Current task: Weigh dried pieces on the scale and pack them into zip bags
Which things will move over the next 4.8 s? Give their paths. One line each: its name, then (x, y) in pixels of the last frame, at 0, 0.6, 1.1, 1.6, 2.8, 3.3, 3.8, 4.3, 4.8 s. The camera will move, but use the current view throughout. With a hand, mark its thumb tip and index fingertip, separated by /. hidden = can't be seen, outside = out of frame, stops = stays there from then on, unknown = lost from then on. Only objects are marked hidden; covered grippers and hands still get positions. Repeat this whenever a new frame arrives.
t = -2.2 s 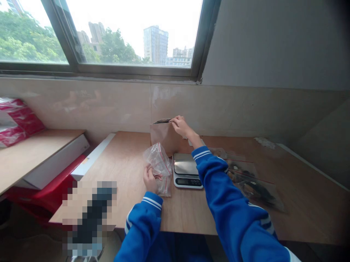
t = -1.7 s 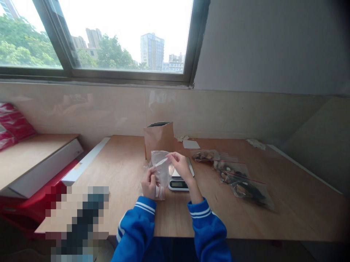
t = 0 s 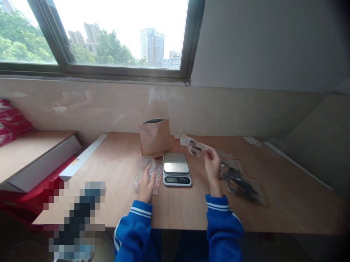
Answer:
clear zip bag of dried slices: (198, 148) (162, 181) (163, 181) (177, 182) (153, 172) (150, 173) (150, 172) (150, 171) (151, 169)
tan dried slice with dark edge: hidden hidden hidden hidden hidden (149, 175) (153, 170) (155, 159) (161, 152)
left hand: (155, 173)/(153, 165) (167, 177)/(169, 179) (165, 176)/(167, 183) (161, 178)/(156, 188) (146, 167)/(151, 165) (146, 168)/(149, 166) unknown
right hand: (203, 151)/(202, 148) (172, 175)/(171, 172) (165, 178)/(162, 179) (189, 176)/(191, 180) (147, 168)/(145, 166) (144, 177)/(147, 173) (150, 174)/(148, 170) (150, 166)/(150, 159) (158, 155)/(157, 155)

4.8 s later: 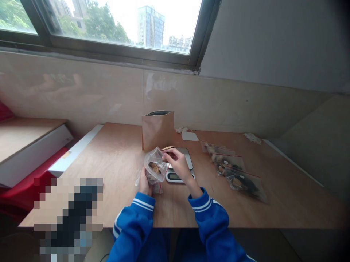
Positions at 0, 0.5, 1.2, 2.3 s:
tan dried slice with dark edge: (168, 149) (172, 94) (164, 103) (159, 101)
right hand: (164, 153)/(163, 152) (167, 97)/(166, 98) (165, 104)/(161, 105) (159, 107)/(156, 107)

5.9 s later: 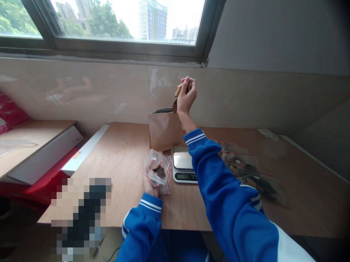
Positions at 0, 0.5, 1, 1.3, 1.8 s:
dark brown dried slices: (177, 99) (168, 95) (164, 108) (165, 111) (165, 115)
right hand: (188, 81)/(180, 82) (166, 81)/(162, 84) (158, 97)/(158, 101) (160, 98)/(160, 102) (160, 103)/(162, 104)

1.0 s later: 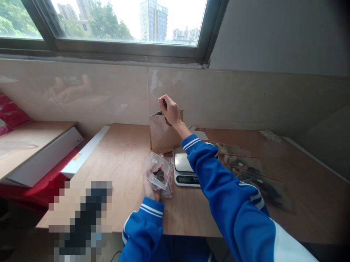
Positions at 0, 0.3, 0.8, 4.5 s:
dark brown dried slices: (165, 109) (166, 112) (166, 117) (181, 209)
left hand: (149, 166)/(156, 164) (149, 166)/(156, 164) (150, 166)/(156, 164) (157, 162)/(159, 159)
right hand: (159, 99)/(159, 103) (162, 100)/(161, 104) (161, 104)/(163, 105) (182, 211)/(173, 205)

